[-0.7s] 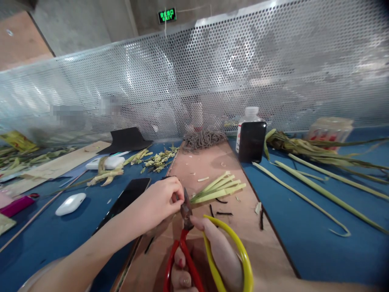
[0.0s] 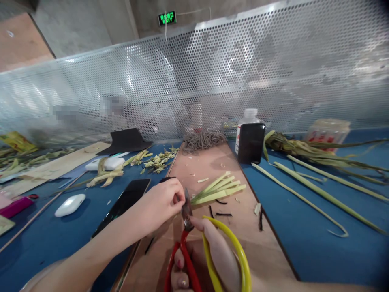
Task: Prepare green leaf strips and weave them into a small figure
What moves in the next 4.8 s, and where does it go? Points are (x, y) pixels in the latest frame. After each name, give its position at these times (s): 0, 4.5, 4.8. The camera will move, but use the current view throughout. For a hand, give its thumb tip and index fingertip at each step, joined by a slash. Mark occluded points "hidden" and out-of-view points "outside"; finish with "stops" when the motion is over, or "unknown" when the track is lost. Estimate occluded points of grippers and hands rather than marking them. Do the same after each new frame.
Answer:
red and yellow handled scissors: (193, 242) (197, 263) (195, 258)
tied bundle of green leaf strips: (208, 193) (202, 194) (200, 193)
right hand: (196, 219)/(178, 260) (190, 241)/outside (187, 241)/outside

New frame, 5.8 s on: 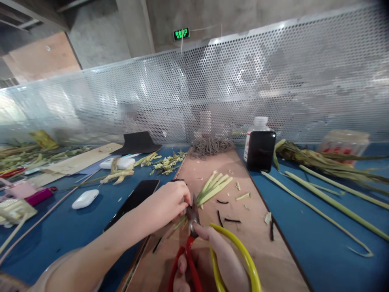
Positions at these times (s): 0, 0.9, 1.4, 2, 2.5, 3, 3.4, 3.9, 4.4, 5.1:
tied bundle of green leaf strips: (204, 195) (201, 193) (201, 193) (196, 191) (198, 190) (197, 189) (198, 188) (198, 188) (198, 186) (196, 184)
right hand: (193, 221)/(179, 268) (201, 222)/(180, 261) (198, 220)/(187, 265) (196, 223)/(188, 267) (198, 220)/(186, 264) (199, 219)/(186, 266) (196, 224)/(189, 264) (198, 221)/(188, 264) (196, 227)/(186, 261) (194, 227)/(192, 263)

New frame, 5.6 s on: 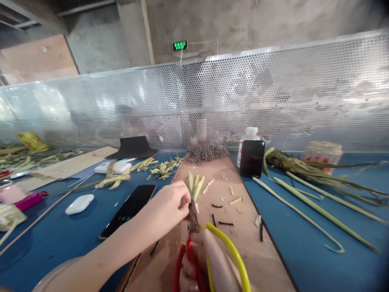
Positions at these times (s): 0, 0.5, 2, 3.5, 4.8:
red and yellow handled scissors: (197, 244) (214, 241) (249, 196) (224, 201) (223, 204)
tied bundle of green leaf strips: (194, 193) (189, 206) (193, 166) (157, 162) (158, 164)
left hand: (181, 205)/(186, 209) (175, 177)/(174, 181) (196, 176)/(198, 180) (181, 168)/(183, 168) (185, 171)/(187, 173)
right hand: (187, 231)/(190, 265) (206, 227)/(197, 262) (237, 184)/(233, 200) (223, 204)/(229, 200) (221, 208)/(229, 207)

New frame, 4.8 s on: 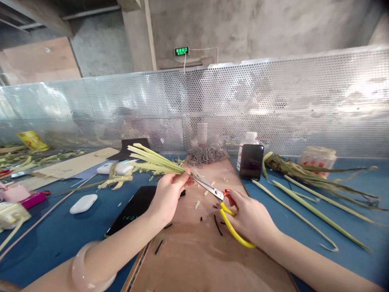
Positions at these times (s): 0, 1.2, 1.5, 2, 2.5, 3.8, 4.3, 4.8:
red and yellow handled scissors: (225, 204) (225, 204) (225, 204) (225, 204) (225, 205) (246, 189) (246, 189) (256, 193)
tied bundle of green leaf strips: (166, 165) (162, 164) (163, 165) (164, 164) (164, 165) (177, 166) (184, 170) (191, 176)
left hand: (190, 172)/(192, 173) (190, 173)/(191, 173) (191, 173)/(192, 173) (191, 174)/(192, 174) (191, 174)/(192, 174) (197, 178)/(197, 178) (204, 184)/(205, 186) (210, 195)/(214, 194)
right hand: (223, 208)/(231, 208) (222, 208)/(230, 207) (221, 207)/(230, 208) (221, 207)/(230, 209) (221, 207)/(231, 210) (246, 191)/(252, 193) (247, 191)/(253, 190) (215, 208)/(211, 220)

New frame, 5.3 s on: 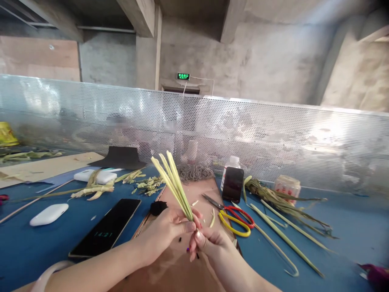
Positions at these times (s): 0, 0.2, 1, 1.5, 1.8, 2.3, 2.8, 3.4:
tied bundle of green leaf strips: (179, 194) (178, 195) (186, 195) (205, 205) (209, 210) (187, 213) (194, 217) (198, 221)
left hand: (200, 224)/(199, 231) (200, 222)/(198, 232) (193, 210)/(200, 209) (199, 231)/(204, 229) (201, 236)/(197, 244) (191, 203)/(191, 210) (199, 218)/(202, 224) (204, 230)/(202, 226)
right hand: (194, 230)/(189, 252) (194, 233)/(188, 256) (196, 229)/(192, 236) (207, 229)/(207, 216) (207, 221)/(206, 223) (199, 247)/(189, 247) (210, 230)/(201, 206) (209, 224)/(204, 205)

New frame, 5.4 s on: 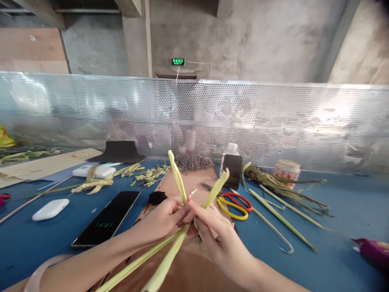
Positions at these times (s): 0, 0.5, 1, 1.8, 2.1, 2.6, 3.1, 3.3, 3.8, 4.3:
tied bundle of green leaf strips: (188, 214) (190, 213) (188, 217) (192, 206) (193, 205) (193, 208) (190, 206) (192, 209) stops
left hand: (195, 205)/(200, 214) (190, 201)/(185, 201) unknown
right hand: (201, 223)/(186, 204) (195, 220)/(185, 207) (191, 221)/(185, 222) (200, 212)/(193, 210) (203, 208)/(198, 202) (205, 210)/(196, 202) (202, 208)/(194, 201) (200, 208)/(196, 205) (187, 227)/(191, 212) (190, 227)/(191, 196)

